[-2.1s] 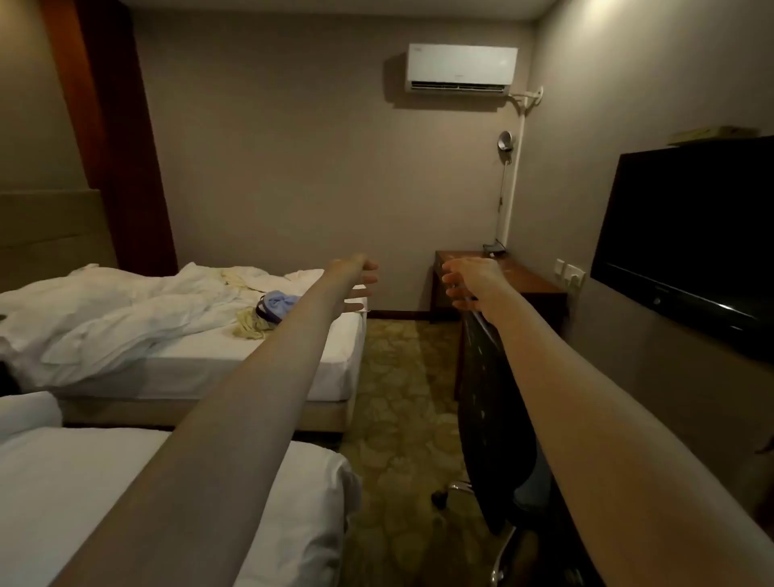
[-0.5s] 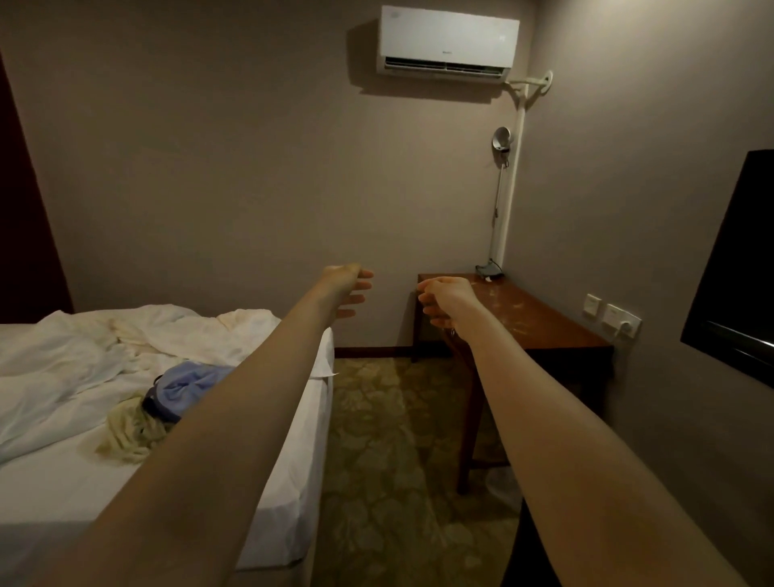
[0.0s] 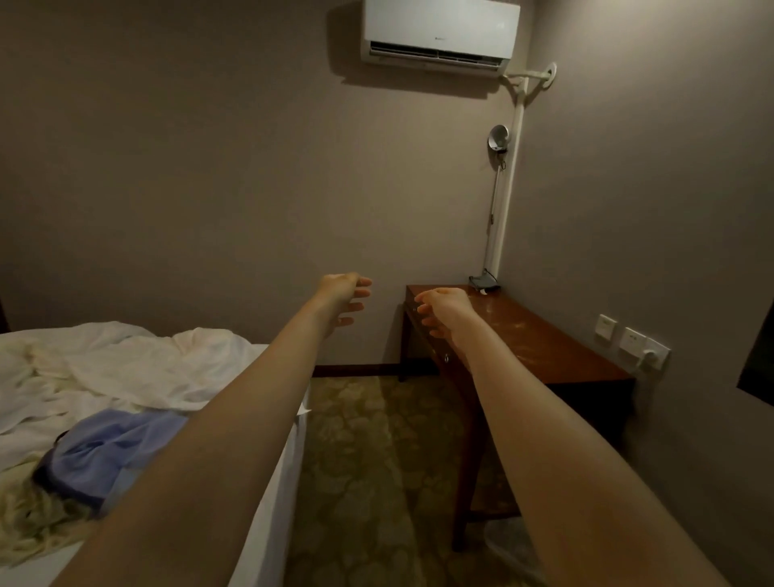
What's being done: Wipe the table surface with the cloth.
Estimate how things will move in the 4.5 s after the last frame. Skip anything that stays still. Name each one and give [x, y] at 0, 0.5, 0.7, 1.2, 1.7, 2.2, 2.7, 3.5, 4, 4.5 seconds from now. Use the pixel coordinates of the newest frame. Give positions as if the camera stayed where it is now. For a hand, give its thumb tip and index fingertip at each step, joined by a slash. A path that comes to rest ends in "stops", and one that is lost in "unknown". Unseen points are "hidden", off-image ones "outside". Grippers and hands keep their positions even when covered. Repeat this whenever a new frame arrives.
left hand: [360, 277]/[373, 283] [376, 246]/[386, 251] [373, 241]/[382, 245] [363, 228]/[370, 230] [379, 227]/[385, 228] [398, 223]/[403, 225] [408, 222]/[411, 224] [443, 234]/[445, 235] [465, 250]/[466, 250] [474, 271]/[476, 273]
right hand: [427, 295]/[415, 301] [421, 265]/[413, 269] [411, 257]/[404, 260] [398, 240]/[391, 242] [409, 239]/[403, 241] [422, 235]/[418, 235] [428, 235]/[425, 233] [463, 250]/[457, 249] [482, 267]/[480, 269] [485, 281]/[491, 286]

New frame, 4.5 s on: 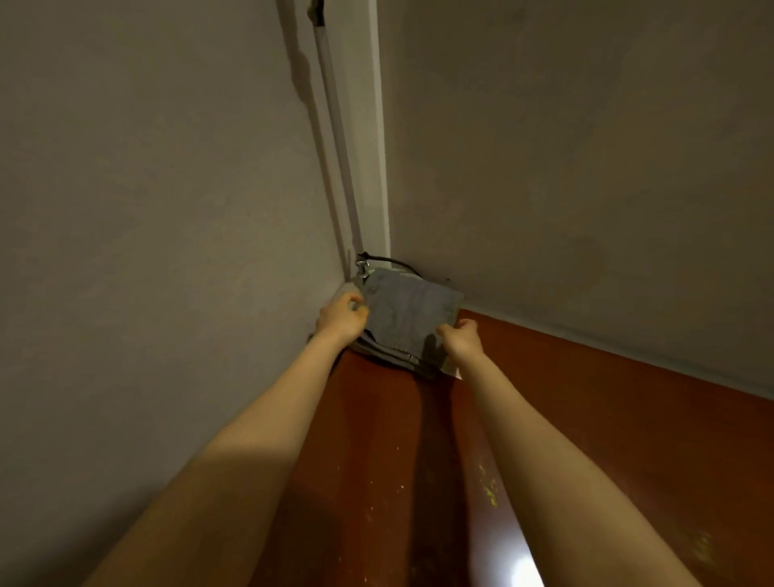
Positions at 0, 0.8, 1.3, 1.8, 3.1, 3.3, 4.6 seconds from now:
folded gray cloth: [403, 320] [486, 348] [478, 356] [468, 363] [382, 401] [378, 407] outside
left hand: [361, 307]/[364, 304] [451, 325]/[436, 314] [478, 338]/[475, 306] [467, 344]/[465, 315] [374, 387]/[370, 354] [369, 392]/[368, 359] outside
right hand: [441, 328]/[456, 326] [523, 344]/[527, 342] [488, 346]/[497, 319] [471, 353]/[478, 328] [381, 393]/[383, 361] [377, 402]/[382, 370] outside

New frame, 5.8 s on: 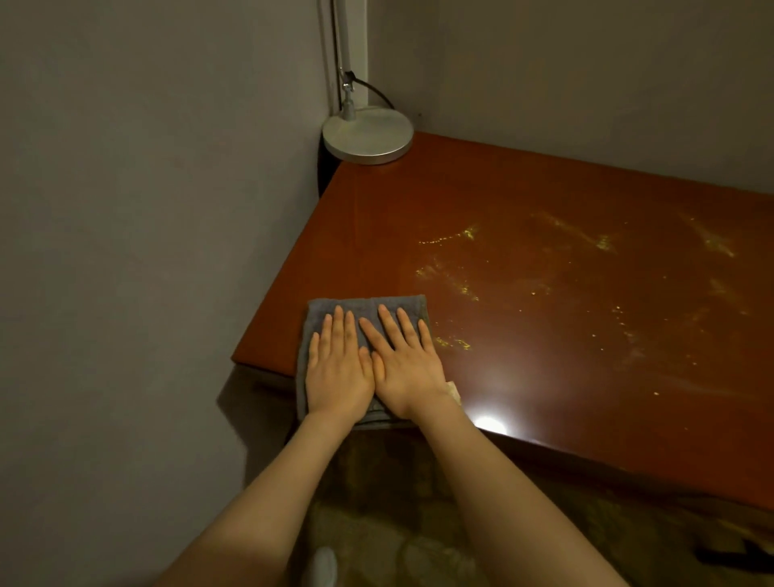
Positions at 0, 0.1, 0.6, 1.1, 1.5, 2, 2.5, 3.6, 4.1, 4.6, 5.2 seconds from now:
folded gray cloth: [366, 358] [390, 362] [436, 361] [457, 319] [458, 292] [466, 262] [496, 240] [424, 226] [428, 238] [531, 250] [476, 213]
left hand: [362, 339]/[342, 302] [387, 340]/[366, 303] [435, 338]/[419, 301] [458, 296]/[447, 262] [458, 271]/[450, 240] [469, 243]/[465, 213] [503, 223]/[509, 197] [398, 191]/[399, 178] [403, 220]/[401, 193] [501, 229]/[485, 205] [461, 183]/[462, 158]
right hand: [368, 345]/[364, 310] [391, 349]/[387, 314] [444, 346]/[439, 312] [464, 303]/[465, 273] [465, 278]/[466, 250] [474, 250]/[480, 226] [506, 229]/[521, 213] [407, 212]/[415, 192] [394, 239]/[409, 201] [531, 233]/[555, 214] [505, 197]/[512, 191]

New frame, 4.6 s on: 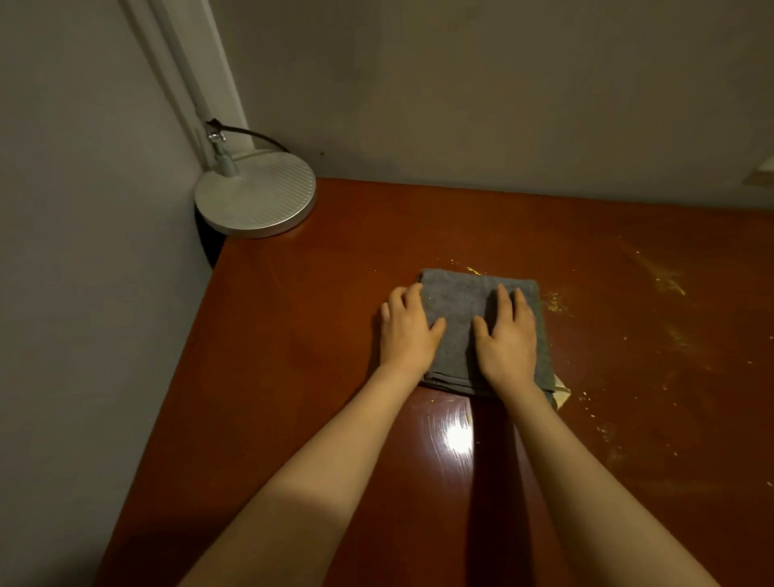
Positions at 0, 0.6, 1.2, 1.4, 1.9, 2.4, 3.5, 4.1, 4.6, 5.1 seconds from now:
folded gray cloth: [478, 334] [406, 311] [377, 304] [464, 317] [488, 337] [393, 399] [458, 495] [562, 539] [620, 557] [434, 538]
left hand: [439, 313]/[416, 280] [380, 279]/[375, 248] [335, 280]/[332, 248] [421, 289]/[422, 257] [442, 314]/[458, 294] [342, 394]/[340, 372] [394, 478]/[401, 426] [534, 560]/[544, 477] [591, 543]/[573, 476] [409, 548]/[395, 479]
right hand: [475, 312]/[499, 282] [438, 283]/[444, 270] [334, 290]/[338, 257] [424, 300]/[438, 267] [433, 327]/[460, 287] [334, 418]/[342, 360] [390, 516]/[403, 445] [507, 581]/[520, 495] [599, 575]/[563, 502] [411, 557]/[406, 499]

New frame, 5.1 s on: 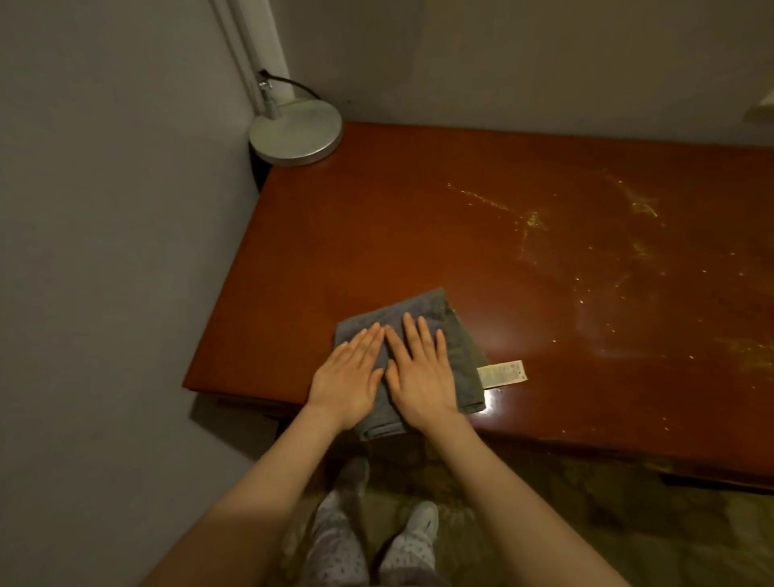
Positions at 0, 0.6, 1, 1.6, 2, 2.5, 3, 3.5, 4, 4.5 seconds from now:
folded gray cloth: [406, 362] [268, 338] [272, 335] [376, 335] [443, 349] [593, 369] [730, 377] [744, 380] outside [648, 242]
left hand: [386, 360]/[381, 322] [230, 345]/[231, 303] [249, 323]/[232, 297] [358, 319]/[346, 286] [426, 336]/[411, 299] [577, 351]/[561, 309] [723, 354]/[704, 313] [713, 353]/[678, 318] outside [648, 223]/[653, 177]
right hand: [388, 368]/[391, 345] [229, 345]/[235, 301] [248, 341]/[247, 300] [355, 331]/[359, 293] [421, 353]/[425, 311] [572, 365]/[576, 322] [702, 368]/[720, 327] [732, 362]/[747, 332] outside [635, 267]/[663, 225]

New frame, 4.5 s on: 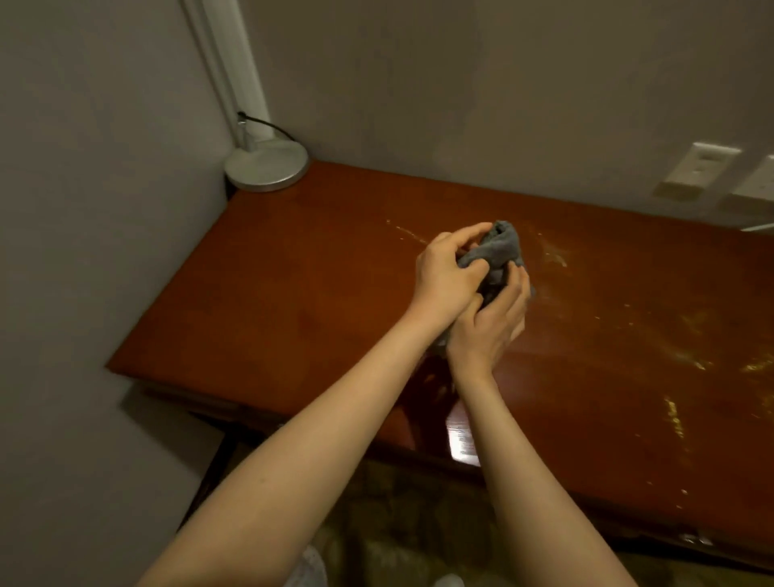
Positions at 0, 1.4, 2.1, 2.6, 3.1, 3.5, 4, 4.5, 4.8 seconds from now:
folded gray cloth: [487, 274] [363, 297] [572, 336] [602, 346] [606, 332] [427, 279] [304, 270] [310, 270] [337, 254]
left hand: [478, 256]/[485, 220] [343, 277]/[338, 252] [553, 313]/[550, 284] [585, 315]/[563, 281] [587, 316]/[586, 302] [421, 261]/[428, 244] [277, 235]/[280, 229] [301, 247]/[292, 225] [330, 232]/[322, 212]
right hand: [480, 294]/[509, 263] [338, 280]/[354, 263] [555, 318]/[568, 301] [606, 333]/[633, 319] [614, 323]/[644, 309] [455, 272]/[464, 264] [318, 242]/[327, 224] [305, 260]/[309, 245] [333, 235]/[336, 219]

